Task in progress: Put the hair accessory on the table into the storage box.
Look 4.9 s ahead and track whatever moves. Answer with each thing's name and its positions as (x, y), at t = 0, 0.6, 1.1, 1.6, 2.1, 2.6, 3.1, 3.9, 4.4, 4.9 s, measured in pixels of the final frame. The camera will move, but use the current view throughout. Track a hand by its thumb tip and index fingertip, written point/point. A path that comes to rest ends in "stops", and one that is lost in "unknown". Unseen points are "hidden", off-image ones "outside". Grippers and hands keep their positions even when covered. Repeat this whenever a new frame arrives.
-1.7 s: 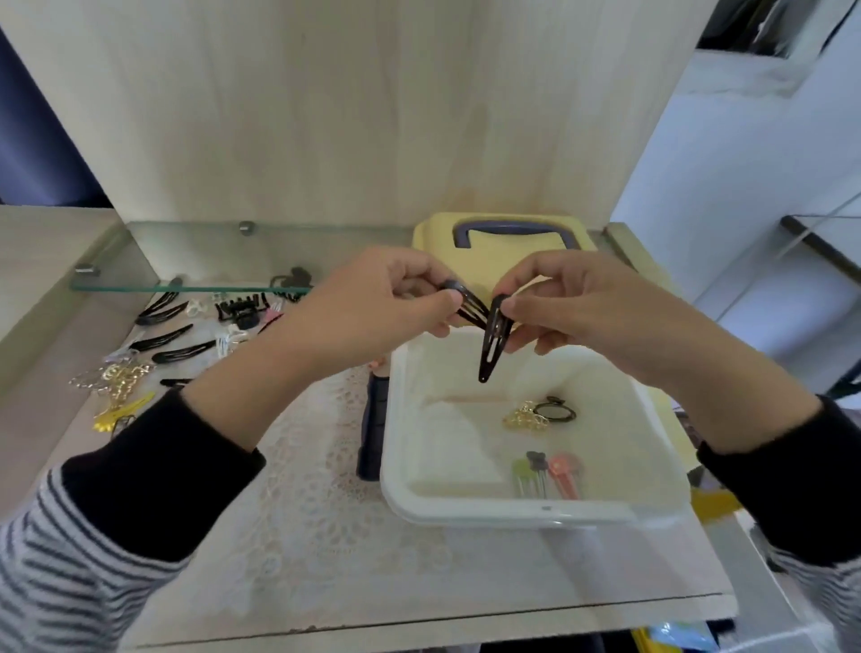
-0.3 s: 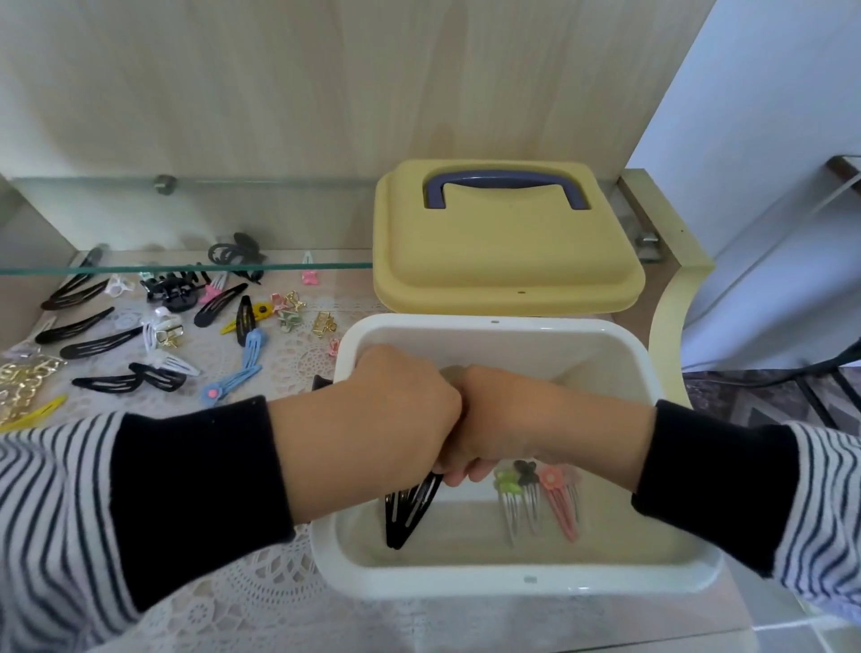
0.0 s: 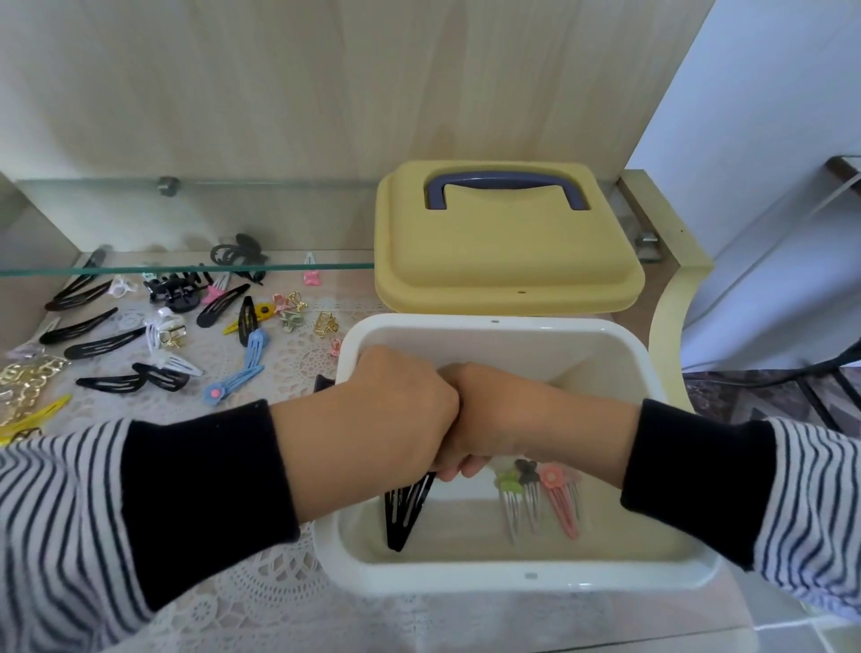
black snap hair clip: (416, 505) (401, 491) stops
black snap hair clip: (112, 384) (112, 384) (112, 384) (112, 384) (112, 384) (138, 373) (185, 291) (452, 458) (445, 490) (434, 484)
blue flower hair clip: (233, 384) (233, 384) hidden hidden hidden (178, 392) (137, 273) (521, 463) (533, 499) (530, 493)
left hand: (420, 425)/(413, 419) (423, 392)/(434, 386) (142, 279)/(166, 251) (152, 391)/(161, 365) (169, 398)/(167, 375) (119, 375)/(129, 374) (107, 258)/(124, 260) (465, 420)/(472, 428) (454, 436)/(471, 446) (444, 425)/(463, 414)
right hand: (435, 462)/(418, 449) (452, 402)/(458, 417) (294, 254)/(286, 218) (192, 387)/(198, 335) (213, 413)/(223, 385) (184, 398)/(183, 381) (141, 214)/(125, 216) (510, 437)/(507, 440) (519, 471)/(513, 474) (505, 424)/(492, 423)

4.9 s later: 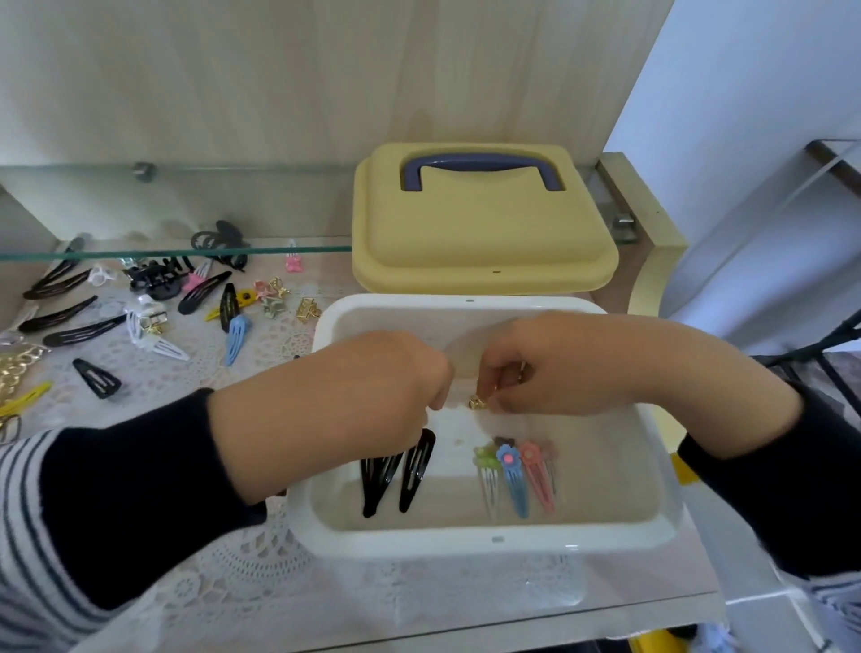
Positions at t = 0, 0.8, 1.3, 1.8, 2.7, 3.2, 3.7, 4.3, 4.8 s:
black snap hair clip: (97, 378) (97, 378) (97, 378) (97, 378) (20, 357) (116, 254) (436, 379) (444, 466) (429, 471)
blue flower hair clip: (235, 339) (235, 339) (235, 341) (234, 343) (223, 308) (210, 262) (491, 361) (526, 457) (527, 468)
left hand: (422, 405)/(442, 394) (71, 317)/(76, 280) (82, 401)/(78, 374) (112, 406)/(96, 385) (20, 364)/(29, 352) (105, 233)/(124, 244) (453, 353)/(460, 322) (451, 441)/(467, 424) (441, 438)/(449, 415)
right hand: (480, 401)/(468, 401) (91, 290)/(92, 268) (194, 373)/(195, 323) (217, 372)/(214, 334) (93, 357)/(74, 350) (196, 201)/(173, 219) (462, 327)/(462, 347) (511, 424)/(510, 436) (521, 429)/(512, 428)

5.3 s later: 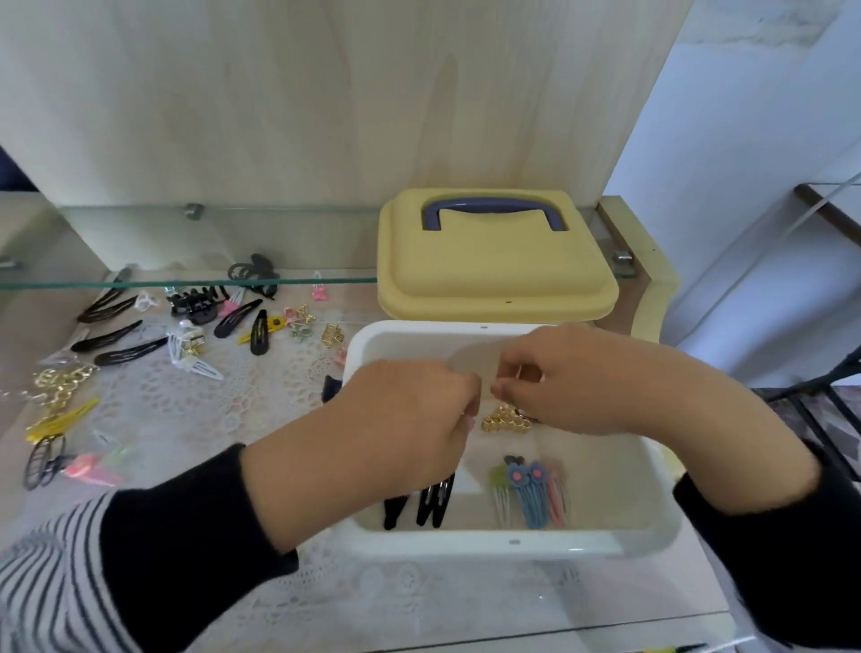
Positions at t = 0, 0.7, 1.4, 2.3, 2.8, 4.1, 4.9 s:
light green hair clip: (110, 448) (110, 448) (110, 448) (90, 453) (172, 325) (475, 502) (474, 484)
white star hair clip: (199, 366) (199, 366) (199, 366) (190, 399) (253, 294) (497, 494) (498, 488)
left hand: (478, 397)/(480, 393) (167, 377)/(171, 350) (43, 463)/(74, 415) (105, 448)/(111, 445) (184, 291)/(192, 266) (472, 474)/(480, 468) (453, 380)/(458, 376)
right hand: (484, 380)/(496, 395) (189, 347)/(177, 311) (197, 399)/(197, 377) (189, 414)/(185, 396) (228, 299)/(211, 283) (504, 461)/(492, 460) (470, 377)/(466, 377)

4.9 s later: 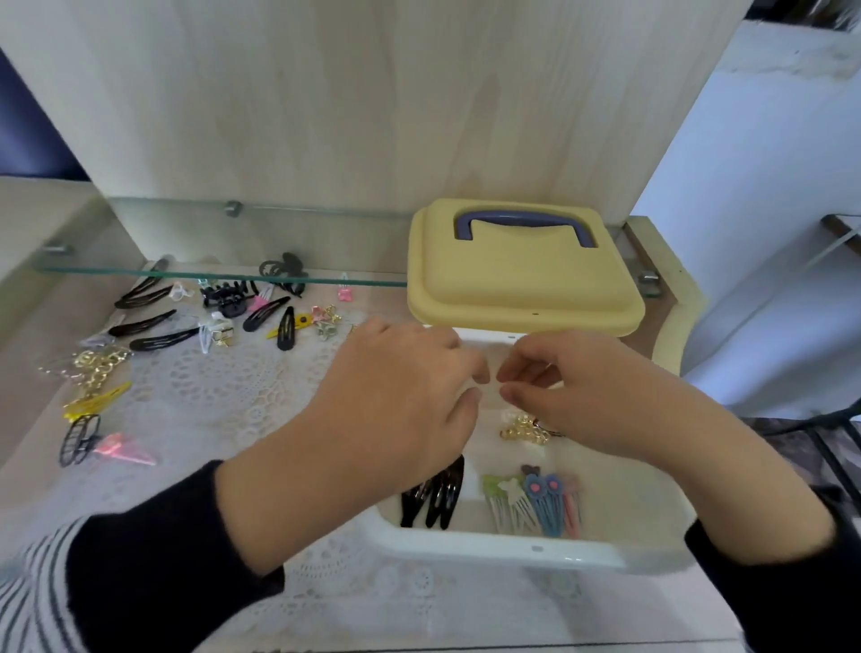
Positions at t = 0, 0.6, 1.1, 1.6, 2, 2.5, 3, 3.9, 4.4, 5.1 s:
dark oval metal claw clip: (81, 439) (81, 439) (81, 439) (69, 441) (89, 437) (109, 428) (133, 412) (483, 420) (486, 428) (470, 429)
pink flower hair clip: (122, 450) (122, 450) (122, 450) (118, 451) (163, 439) (183, 418) (126, 404) (545, 404) (541, 448) (505, 475)
left hand: (482, 386)/(484, 383) (181, 346)/(191, 320) (60, 440)/(71, 397) (64, 454)/(62, 402) (95, 432)/(93, 418) (123, 436)/(119, 412) (142, 439)/(125, 407) (470, 397)/(485, 409) (495, 421)/(500, 414) (459, 362)/(482, 349)
right hand: (496, 384)/(492, 384) (229, 332)/(215, 295) (163, 406)/(173, 375) (135, 457)/(119, 436) (152, 442)/(154, 416) (185, 425)/(170, 411) (133, 413)/(106, 405) (542, 394)/(533, 390) (539, 436)/(520, 434) (492, 465)/(485, 449)

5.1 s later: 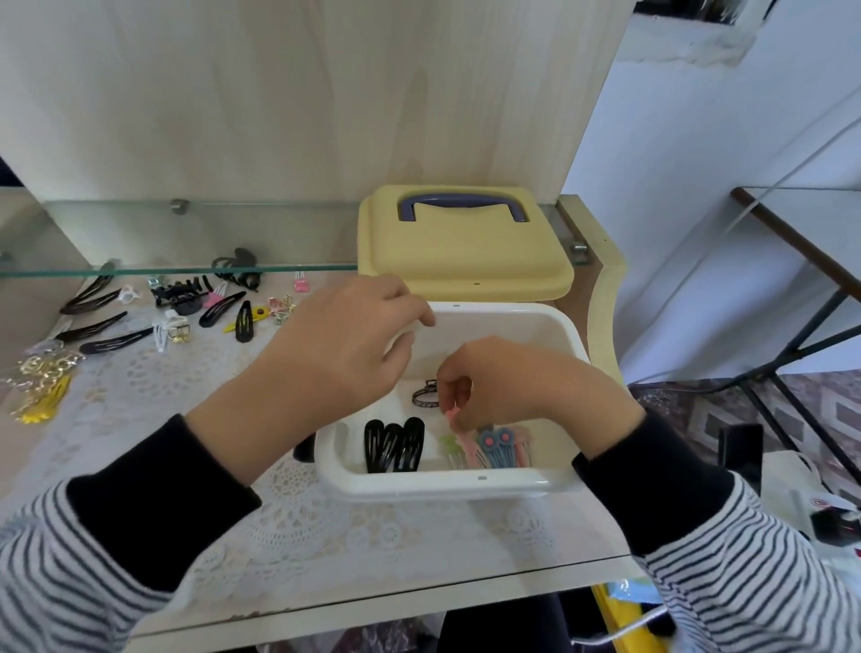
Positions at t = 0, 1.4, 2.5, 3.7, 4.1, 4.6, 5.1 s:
pink flower hair clip: (463, 434) (434, 467) stops
gold chain claw clip: (47, 374) (47, 374) (47, 374) (80, 371) (112, 378) (119, 382) (100, 373)
pale gold oval claw clip: hidden hidden (33, 353) (33, 353) (33, 353) (135, 387) (133, 390)
left hand: (410, 331)/(431, 318) (385, 319)/(406, 300) (51, 392)/(30, 358) (62, 368)/(70, 362) (86, 371)/(93, 362) (91, 373)/(100, 364) (62, 380)/(75, 367)
right hand: (449, 423)/(442, 411) (451, 388)/(436, 396) (150, 378)/(154, 346) (194, 365)/(188, 347) (152, 384)/(127, 346) (148, 387)/(131, 365) (157, 380)/(133, 370)

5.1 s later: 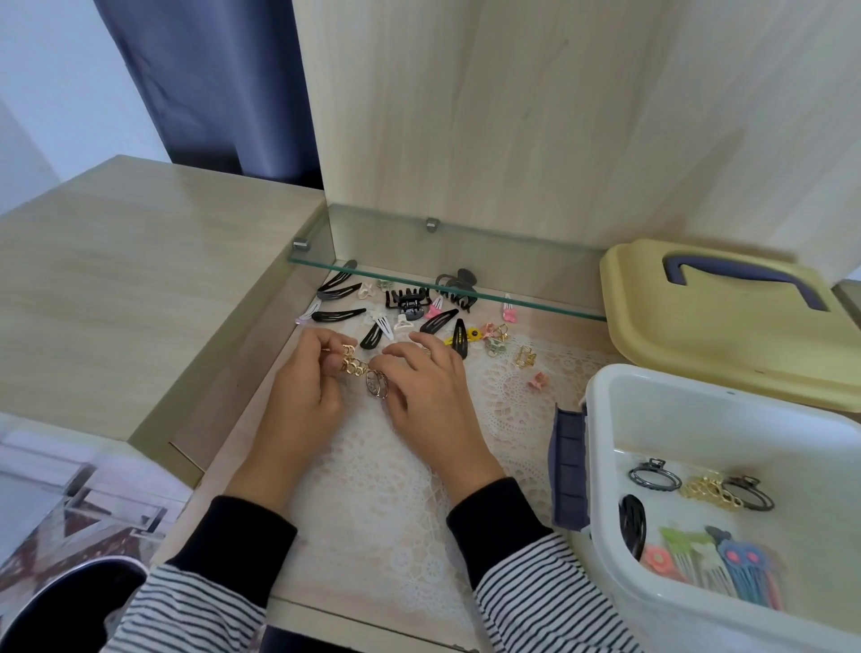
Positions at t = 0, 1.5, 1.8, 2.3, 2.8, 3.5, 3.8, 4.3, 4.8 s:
gold chain claw clip: (352, 361) (680, 374) (707, 469) (697, 493) (687, 499) stops
pale gold oval claw clip: (377, 384) (794, 358) (786, 497) (748, 515) stops
silver metal claw clip: hidden (311, 359) (311, 359) (311, 359) (311, 359) (311, 359) (315, 359) (321, 358) (332, 367)
left hand: (328, 360)/(343, 353) (698, 378)/(719, 366) (720, 464)/(732, 447) (696, 504)/(703, 481) (743, 467)/(741, 437) (440, 348)/(440, 324) (345, 371)/(336, 338) (316, 366)/(313, 349) (335, 371)/(330, 363)
right hand: (394, 379)/(377, 365) (771, 357)/(782, 359) (779, 478)/(772, 479) (753, 489)/(733, 485) (784, 463)/(744, 442) (513, 353)/(508, 325) (421, 385)/(426, 345) (420, 384)/(420, 352) (441, 406)/(422, 378)

